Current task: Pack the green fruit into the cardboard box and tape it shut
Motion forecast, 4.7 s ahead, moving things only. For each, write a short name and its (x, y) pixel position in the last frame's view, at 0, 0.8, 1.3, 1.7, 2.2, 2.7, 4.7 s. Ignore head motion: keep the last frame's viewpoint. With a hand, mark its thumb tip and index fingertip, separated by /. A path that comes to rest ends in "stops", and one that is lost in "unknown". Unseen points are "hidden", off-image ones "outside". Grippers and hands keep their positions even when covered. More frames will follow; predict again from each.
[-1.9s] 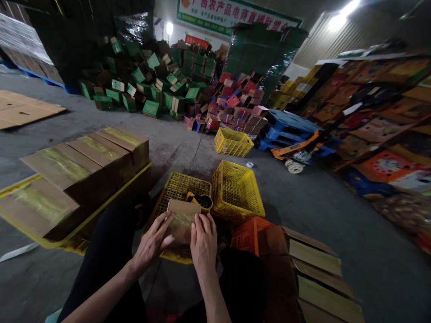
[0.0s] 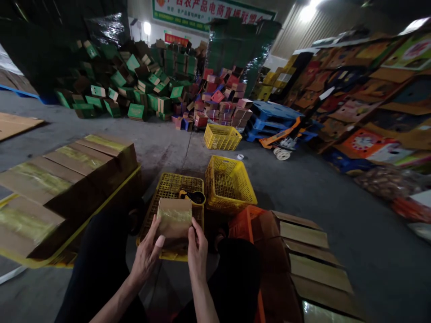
small taped cardboard box: (174, 220) (176, 235) stops
left hand: (161, 236)/(159, 217) (142, 226)/(150, 222) (159, 239)/(154, 224) (178, 248)/(177, 230) (184, 249)/(188, 235) (181, 247)/(182, 231) (155, 234)/(151, 220)
right hand: (192, 228)/(192, 218) (144, 244)/(145, 226) (187, 252)/(191, 239) (191, 251)/(193, 239) (193, 254)/(193, 240) (192, 239)/(198, 228) (202, 240)/(204, 229)

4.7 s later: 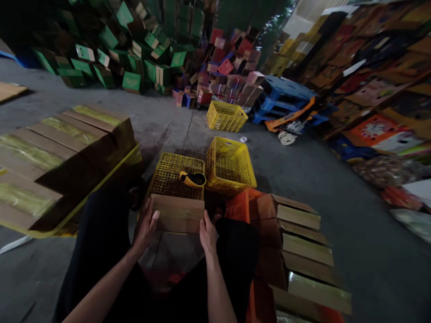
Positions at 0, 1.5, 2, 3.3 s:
left hand: (157, 212)/(153, 198) (163, 217)/(161, 204) (165, 218)/(163, 204) (169, 224)/(173, 215)
right hand: (204, 219)/(205, 208) (206, 219)/(204, 219) (208, 219)/(206, 220) (205, 217)/(203, 217)

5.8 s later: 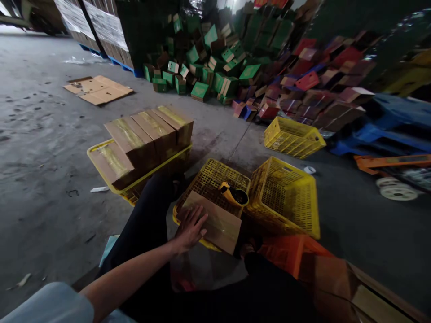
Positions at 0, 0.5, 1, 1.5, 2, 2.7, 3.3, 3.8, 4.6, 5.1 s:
small taped cardboard box: (210, 223) (210, 223) (210, 223) (209, 225) (209, 226) (222, 232) (225, 229) (220, 225) (228, 230) (228, 233)
left hand: (203, 229)/(207, 214) (202, 229)/(207, 217) (201, 225)/(205, 212) (198, 223)/(201, 212) (193, 214)/(188, 200) (199, 211)/(195, 204) (208, 243)/(218, 222) (200, 225)/(210, 213) (217, 244)/(225, 225) (226, 254)/(231, 230)

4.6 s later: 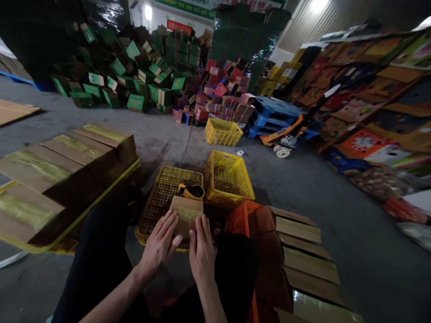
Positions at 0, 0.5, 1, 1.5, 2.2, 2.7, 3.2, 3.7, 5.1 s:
small taped cardboard box: (185, 220) (186, 223) (186, 219) (186, 218) (186, 218) (186, 218) (185, 226) (188, 223) (165, 215)
left hand: (179, 237)/(181, 217) (188, 241)/(188, 219) (192, 243)/(191, 217) (191, 234)/(190, 210) (181, 224)/(179, 202) (174, 221)/(174, 203) (175, 220)/(174, 205) (176, 221)/(175, 204) (141, 210)/(144, 201)
right hand: (191, 233)/(198, 216) (192, 239)/(193, 226) (195, 231)/(192, 218) (195, 218)/(192, 206) (192, 219)/(193, 205) (183, 221)/(189, 205) (188, 224)/(200, 211) (194, 240)/(200, 222) unknown

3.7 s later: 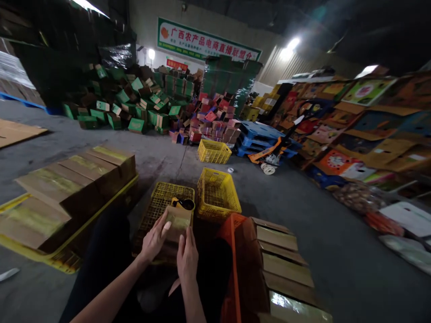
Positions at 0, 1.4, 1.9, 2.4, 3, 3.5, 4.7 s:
small taped cardboard box: (177, 227) (158, 222) (158, 221) (168, 232) (164, 232) (165, 232) (164, 237)
left hand: (167, 225)/(167, 212) (139, 217)/(141, 211) (139, 217)/(143, 211) unknown

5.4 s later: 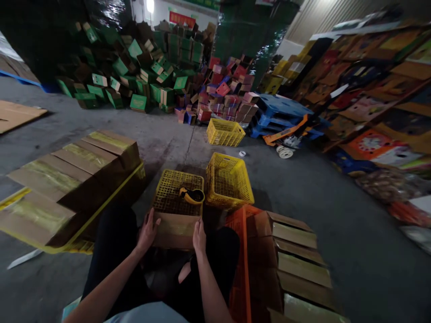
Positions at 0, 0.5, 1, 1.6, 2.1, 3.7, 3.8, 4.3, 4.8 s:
left hand: (158, 219)/(153, 208) (179, 245)/(183, 232) (172, 246)/(178, 237) (168, 241)/(167, 224) (169, 248)/(173, 233) (165, 223)/(162, 210) (163, 223)/(161, 210) (171, 240)/(179, 228) (164, 236)/(166, 223)
right hand: (199, 221)/(200, 217) (174, 227)/(180, 219) (151, 238)/(156, 224) (178, 238)/(185, 224) (172, 248)/(176, 232) (182, 229)/(189, 217) (185, 230)/(194, 218) (180, 235)/(182, 225) (182, 240)/(188, 230)

